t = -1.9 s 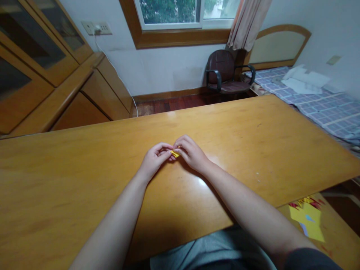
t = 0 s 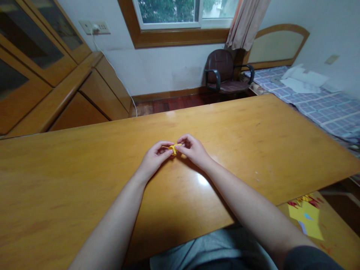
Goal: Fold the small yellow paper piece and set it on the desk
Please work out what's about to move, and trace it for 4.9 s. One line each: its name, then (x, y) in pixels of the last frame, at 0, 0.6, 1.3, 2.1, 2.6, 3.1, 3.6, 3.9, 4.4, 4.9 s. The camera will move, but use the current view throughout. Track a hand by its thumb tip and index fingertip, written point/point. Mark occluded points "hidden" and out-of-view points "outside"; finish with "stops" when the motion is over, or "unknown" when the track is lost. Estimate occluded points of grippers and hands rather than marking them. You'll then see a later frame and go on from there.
left hand: (174, 151)/(172, 146) (172, 148)/(168, 145) (171, 149)/(167, 146) (170, 150)/(170, 148) (171, 148)/(170, 148) (170, 148)/(171, 147) (169, 148)/(169, 148) (167, 146)/(166, 147) (168, 148)/(166, 147) (173, 150)/(170, 145)
right hand: (176, 148)/(179, 144) (173, 153)/(174, 147) (174, 150)/(173, 149) (174, 149)/(174, 148) (174, 148)/(174, 147) (174, 147)/(177, 147) (171, 150)/(175, 147) (172, 154)/(173, 148) (171, 153)/(173, 149) (173, 152)/(175, 147)

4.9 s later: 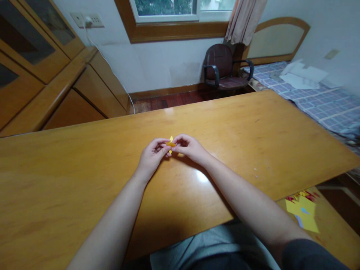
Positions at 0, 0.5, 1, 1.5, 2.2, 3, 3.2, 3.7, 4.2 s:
right hand: (171, 150)/(174, 145) (172, 147)/(174, 143) (171, 148)/(174, 144) (172, 145)/(175, 143) (172, 145)/(176, 143) (176, 145)/(176, 143) (177, 146)/(178, 144) (177, 143)/(179, 141) (178, 140)/(178, 139)

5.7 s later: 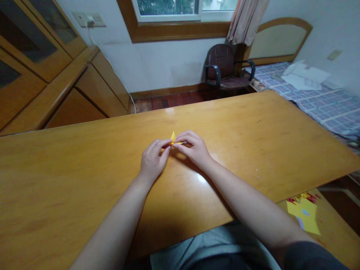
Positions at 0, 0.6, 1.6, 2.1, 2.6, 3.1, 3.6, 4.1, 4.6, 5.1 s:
small yellow folded paper: (173, 140) (173, 139) (173, 141) (173, 145) (174, 146) (175, 150) (172, 145) stops

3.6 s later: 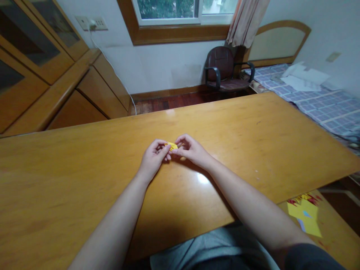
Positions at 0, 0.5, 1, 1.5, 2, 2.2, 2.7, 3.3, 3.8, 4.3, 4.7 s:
right hand: (173, 152)/(177, 145) (175, 149)/(176, 148) (176, 149)/(174, 146) (176, 148)/(175, 145) (176, 148)/(175, 146) (176, 149)/(174, 146) (176, 148)/(176, 144) (175, 149)/(175, 145) (175, 150)/(174, 146) (176, 147)/(176, 144) (179, 142)/(176, 141)

